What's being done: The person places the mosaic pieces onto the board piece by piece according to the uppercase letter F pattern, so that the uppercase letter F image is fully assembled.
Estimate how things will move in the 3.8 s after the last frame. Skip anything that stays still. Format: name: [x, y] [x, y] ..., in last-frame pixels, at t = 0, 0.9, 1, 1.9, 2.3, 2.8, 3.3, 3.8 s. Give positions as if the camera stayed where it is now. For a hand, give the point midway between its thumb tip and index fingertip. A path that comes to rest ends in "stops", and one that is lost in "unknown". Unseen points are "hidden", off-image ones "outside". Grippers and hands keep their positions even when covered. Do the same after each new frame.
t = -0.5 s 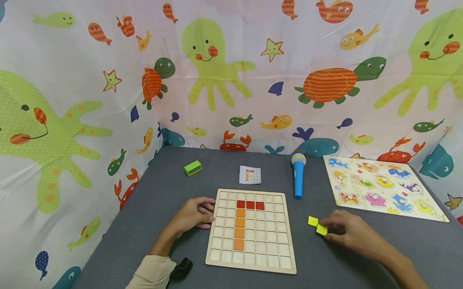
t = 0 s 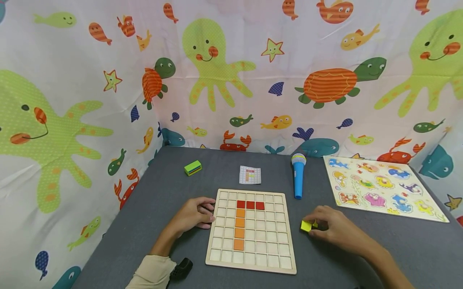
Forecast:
yellow square mosaic tile: [306, 226] [275, 220] [272, 220] [251, 222] stops
right hand: [304, 227] [275, 221] [272, 220] [253, 221] [251, 223] [252, 222] [262, 220] [281, 220]

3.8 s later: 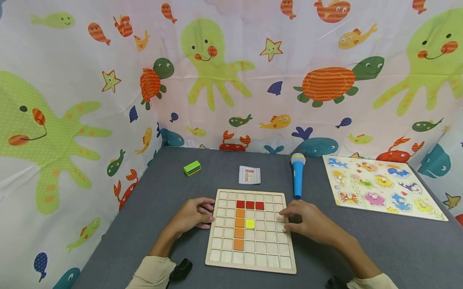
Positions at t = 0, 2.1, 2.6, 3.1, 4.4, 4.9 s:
yellow square mosaic tile: hidden [313, 221] [308, 219] [295, 219] [264, 222] [261, 223]
right hand: [281, 219] [312, 221] [307, 220] [294, 217] [264, 222] [262, 223]

